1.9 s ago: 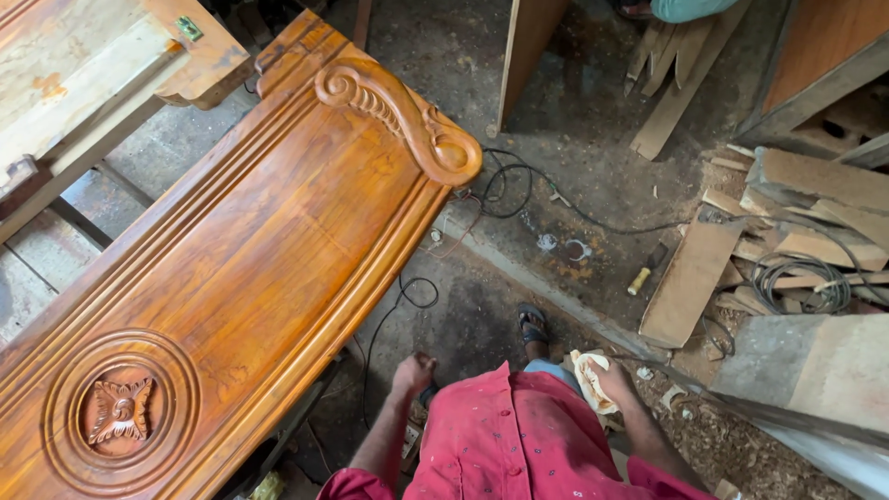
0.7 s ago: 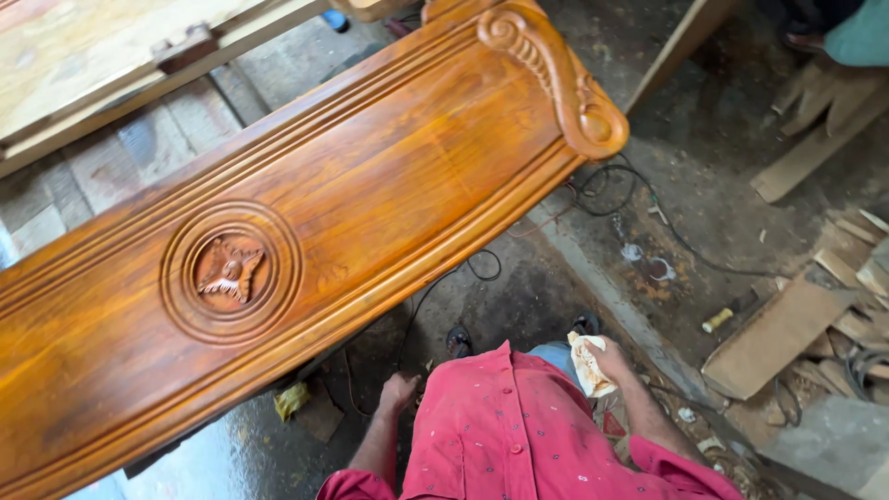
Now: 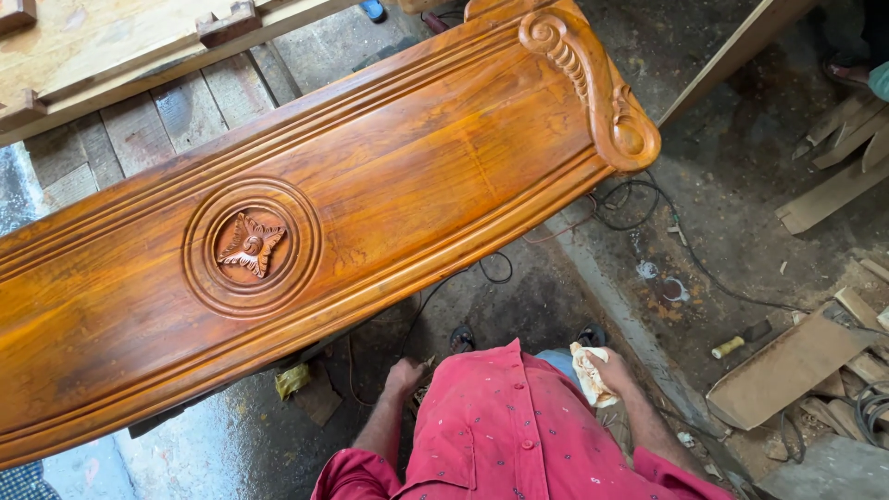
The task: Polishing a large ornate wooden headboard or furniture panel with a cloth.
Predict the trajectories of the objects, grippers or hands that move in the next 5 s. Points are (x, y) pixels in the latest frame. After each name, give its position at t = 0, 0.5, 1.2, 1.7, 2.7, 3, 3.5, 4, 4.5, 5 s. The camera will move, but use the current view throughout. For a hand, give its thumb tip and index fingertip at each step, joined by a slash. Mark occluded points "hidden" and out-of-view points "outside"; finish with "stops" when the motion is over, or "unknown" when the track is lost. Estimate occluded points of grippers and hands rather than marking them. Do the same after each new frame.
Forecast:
stained cream polishing cloth: (593, 376) (591, 377) (589, 382) (590, 409) (599, 438) (593, 421) (580, 346) (516, 291) (494, 367) (417, 481)
left hand: (426, 364)/(418, 366) (430, 363)/(420, 366) (432, 361)/(421, 367) (431, 367)/(416, 375) (434, 361)/(424, 366) (438, 358)/(429, 364) (400, 385)/(392, 392) (396, 428)/(393, 436) (305, 408)/(295, 421) (236, 450)/(231, 445)
right hand: (585, 352)/(585, 352) (583, 354)/(584, 354) (582, 359)/(583, 359) (586, 384)/(589, 383) (599, 411)/(605, 412) (592, 392)/(596, 391) (569, 326)/(573, 322) (499, 280)/(503, 274) (490, 349)/(501, 343) (420, 457)/(428, 455)

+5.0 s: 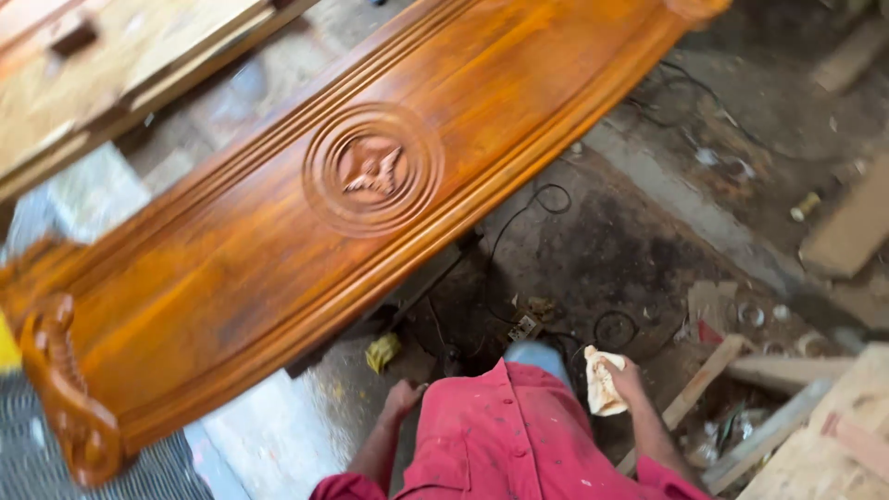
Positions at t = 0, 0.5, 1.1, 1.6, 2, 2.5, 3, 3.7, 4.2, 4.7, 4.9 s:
stained cream polishing cloth: (603, 382) (595, 384) (545, 400) outside outside outside outside outside (427, 495) (421, 494) (416, 494)
left hand: (431, 382)/(421, 383) (434, 406)/(430, 412) (240, 440)/(235, 442) (133, 396)/(121, 407) (136, 364)/(138, 389) (112, 363)/(135, 381) (106, 353)/(131, 370) (123, 351)/(146, 369) (119, 353)/(148, 369) (114, 352)/(141, 367) (110, 354)/(139, 369)
right hand: (601, 358)/(605, 358) (585, 374)/(590, 369) (546, 384)/(554, 376) (500, 489)/(511, 482) outside outside (420, 499)/(429, 497) (421, 484)/(429, 485) (425, 479)/(433, 480) (420, 474)/(429, 476) (416, 473)/(425, 475)

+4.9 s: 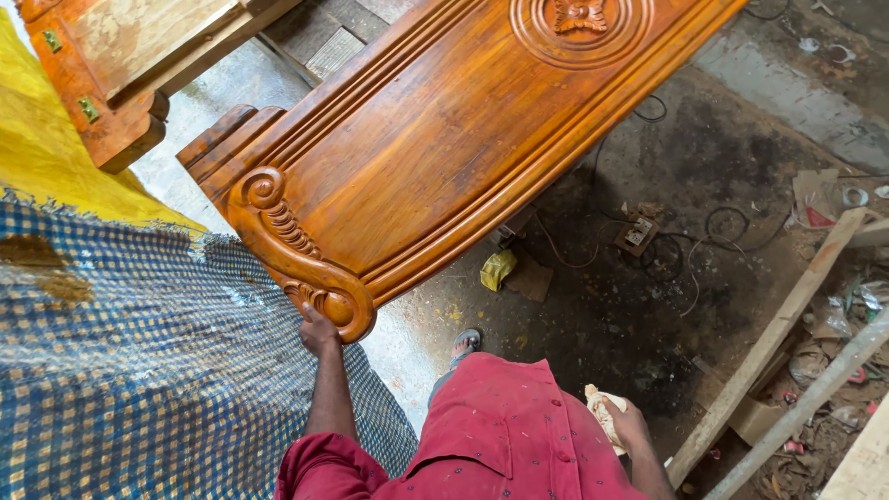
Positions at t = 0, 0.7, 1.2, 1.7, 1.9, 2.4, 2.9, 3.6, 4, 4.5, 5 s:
stained cream polishing cloth: (604, 417) (605, 400) (595, 430) (611, 427) (618, 446) (637, 472) (637, 483) (643, 435) (686, 412) (729, 372) (726, 356)
left hand: (305, 302)/(321, 318) (310, 296)/(295, 306) (315, 332)/(301, 328) (337, 314)/(328, 324) (342, 314)/(324, 326) (444, 288)/(422, 273) (538, 361)/(521, 356) (546, 331)/(532, 330) (507, 319)/(493, 321) (533, 385)/(506, 387) (547, 338)/(530, 341)
right hand: (604, 397)/(606, 399) (603, 385)/(604, 386) (575, 378)/(568, 391) (610, 409)/(613, 406) (621, 421)/(628, 423) (641, 449)/(646, 451) (651, 470)/(653, 467) (646, 413)/(651, 410) (685, 387)/(685, 384) (716, 350)/(719, 347) (713, 339)/(715, 335)

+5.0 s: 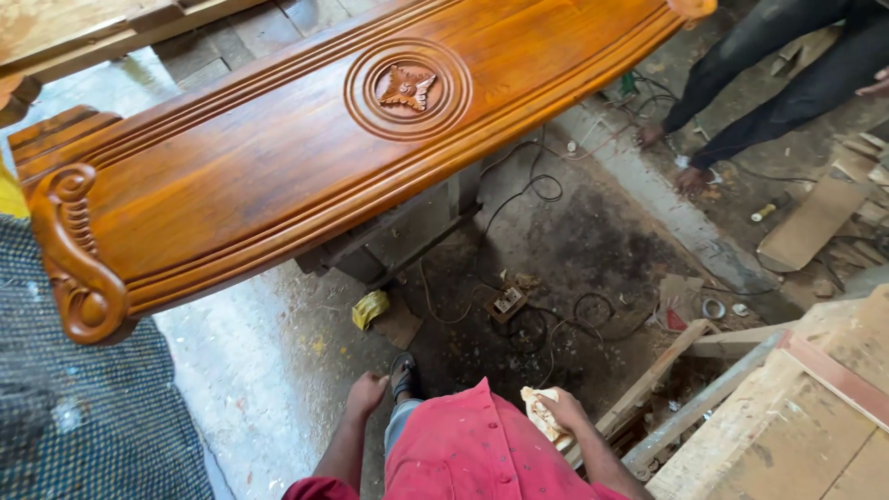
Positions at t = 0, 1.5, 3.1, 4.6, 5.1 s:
stained cream polishing cloth: (546, 414) (560, 441) outside (560, 456) (546, 441)
left hand: (390, 376)/(378, 378) (418, 392)/(405, 392) (432, 385)/(421, 384) (430, 391)/(418, 388) (421, 391)/(409, 401)
right hand: (537, 396)/(542, 394) (558, 414)/(564, 417) outside (554, 430)/(562, 428) (540, 421)/(548, 416)

